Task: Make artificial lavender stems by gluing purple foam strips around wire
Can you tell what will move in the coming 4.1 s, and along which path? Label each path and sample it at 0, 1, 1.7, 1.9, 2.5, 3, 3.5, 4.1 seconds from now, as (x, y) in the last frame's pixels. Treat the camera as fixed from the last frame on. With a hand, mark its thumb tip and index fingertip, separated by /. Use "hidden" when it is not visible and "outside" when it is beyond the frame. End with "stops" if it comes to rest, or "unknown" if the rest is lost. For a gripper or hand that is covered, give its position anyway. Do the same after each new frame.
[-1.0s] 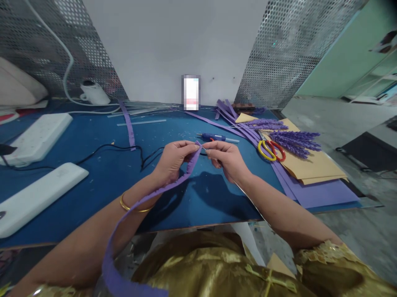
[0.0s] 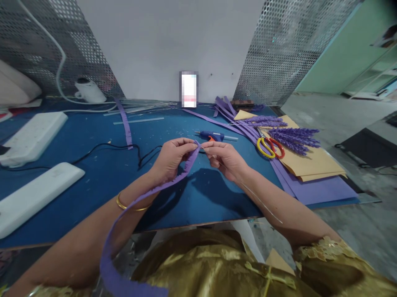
thin metal stem wire: (244, 186) (230, 179) stops

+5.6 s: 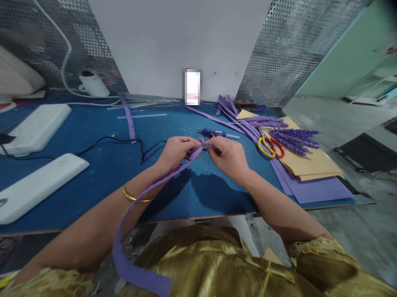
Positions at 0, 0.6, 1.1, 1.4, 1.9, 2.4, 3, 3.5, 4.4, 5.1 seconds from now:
long fringed purple foam strip: (149, 189) (149, 189) (149, 189) (149, 184) (150, 184) (151, 188) (150, 186) (145, 188) (146, 185) (160, 194)
thin metal stem wire: hidden (228, 177) (226, 172) (227, 172) (225, 170) (226, 171) (224, 169) (219, 162) (218, 155) (214, 151)
left hand: (203, 144)/(201, 149) (202, 136)/(199, 146) (204, 138)/(201, 144) (206, 137)/(203, 145) (206, 134)/(203, 143) (207, 140)/(202, 141) (202, 134)/(201, 137) (203, 135)/(199, 137) (195, 124)/(192, 133) (181, 122)/(185, 127)
right hand: (212, 149)/(204, 147) (202, 146)/(204, 142) (206, 148)/(205, 145) (205, 149)/(205, 146) (206, 147)/(205, 144) (206, 148)/(205, 144) (204, 147)/(204, 145) (203, 149)/(204, 149) (201, 151)/(203, 150) (210, 138)/(221, 146)

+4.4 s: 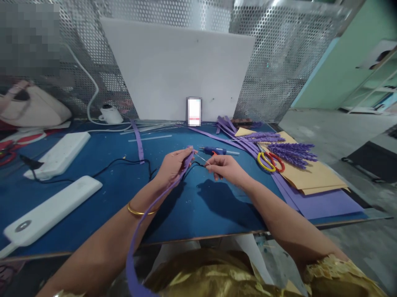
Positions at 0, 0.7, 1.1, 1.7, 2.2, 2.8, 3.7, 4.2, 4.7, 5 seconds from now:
long fringed purple foam strip: (155, 203) (167, 213) (167, 214) (173, 212) (173, 215) stops
thin metal stem wire: (220, 172) (217, 168) (221, 170) (192, 152) (203, 149) hidden hidden hidden hidden hidden
blue hot glue gun: (215, 151) (216, 153) (218, 154) (239, 142) (237, 139) (211, 158) (209, 159) stops
left hand: (198, 146)/(196, 153) (186, 143)/(189, 148) (186, 144)/(190, 148) (160, 141)/(163, 142) (174, 144)/(177, 145) (191, 146)/(190, 147) stops
right hand: (204, 168)/(206, 168) (212, 156)/(223, 162) (222, 155)/(225, 158) (234, 137)/(235, 142) (230, 140)/(224, 142) (205, 166)/(209, 166) (203, 166)/(214, 169) stops

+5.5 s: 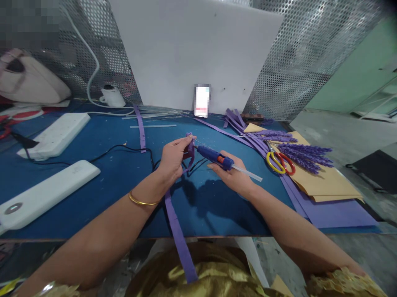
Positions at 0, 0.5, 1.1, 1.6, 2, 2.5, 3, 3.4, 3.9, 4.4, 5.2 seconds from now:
long fringed purple foam strip: (171, 212) (171, 212) (171, 212) (171, 213) (169, 213) (168, 210) (169, 205) (166, 207) (170, 201) (186, 183) (177, 199)
thin metal stem wire: (212, 148) (210, 148) (209, 147) (208, 147) (206, 145) (208, 146) (203, 150) (220, 154) (239, 174) (248, 176) (236, 190)
blue hot glue gun: (215, 157) (214, 159) (213, 161) (212, 161) (215, 157) (249, 146) (230, 147) stops
left hand: (196, 136)/(195, 137) (195, 135)/(193, 136) (194, 134)/(192, 136) (190, 133)/(190, 135) (187, 131)/(187, 134) (182, 131)/(182, 133) (170, 126)/(170, 126) (196, 131)/(195, 134) (208, 136)/(214, 156) (216, 153)/(214, 160) (209, 146)/(205, 148)
right hand: (208, 164)/(222, 168) (206, 166)/(219, 169) (206, 167)/(219, 170) (205, 167)/(219, 171) (207, 163)/(219, 167) (242, 132)/(238, 142) (234, 150)/(237, 150) (238, 136)/(234, 140) (220, 152)/(217, 157) (232, 145)/(226, 146) (220, 160)/(211, 160)

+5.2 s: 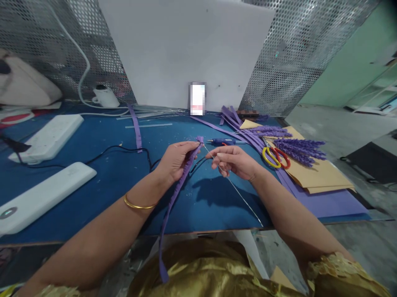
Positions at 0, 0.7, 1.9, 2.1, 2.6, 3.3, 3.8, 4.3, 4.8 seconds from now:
thin metal stem wire: (233, 185) (235, 183) hidden hidden hidden (240, 193) (238, 190) (234, 189) (233, 189)
left hand: (204, 143)/(201, 146) (211, 153)/(208, 158) (210, 156)/(209, 161) (211, 155)/(209, 160) (210, 152)/(206, 160) (208, 152)/(206, 156) (206, 149)/(205, 153) (211, 151)/(206, 153) (208, 152)/(208, 159)
right hand: (216, 156)/(207, 157) (211, 154)/(212, 155) (219, 156)/(211, 155) (217, 155)/(211, 155) (213, 156)/(206, 157) (211, 159)/(214, 161) (213, 159)/(215, 162) (212, 160)/(213, 162) (210, 157)/(212, 157)

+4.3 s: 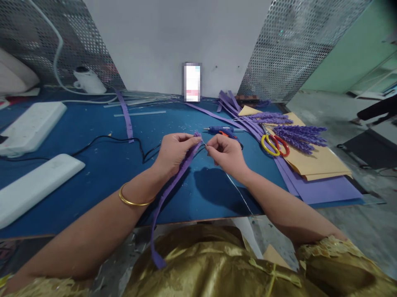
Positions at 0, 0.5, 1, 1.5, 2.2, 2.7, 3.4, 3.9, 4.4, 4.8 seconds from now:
thin metal stem wire: (230, 178) (229, 179) (242, 178) (242, 180) (239, 177) (235, 178) (242, 186) stops
left hand: (206, 140)/(201, 142) (203, 141)/(203, 148) (205, 138)/(207, 142) (199, 135)/(197, 144) (206, 133)/(203, 144) (208, 140)/(204, 142) (205, 145)/(204, 149) (204, 145)/(201, 150) (204, 141)/(196, 148) (206, 139)/(200, 148)
right hand: (208, 149)/(209, 151) (205, 146)/(208, 146) (209, 142)/(209, 141) (209, 143)/(210, 142) (209, 142)/(209, 142) (207, 143)/(207, 144) (214, 146)/(209, 146) (211, 146)/(208, 151) (208, 149)/(202, 142) (207, 145)/(204, 143)

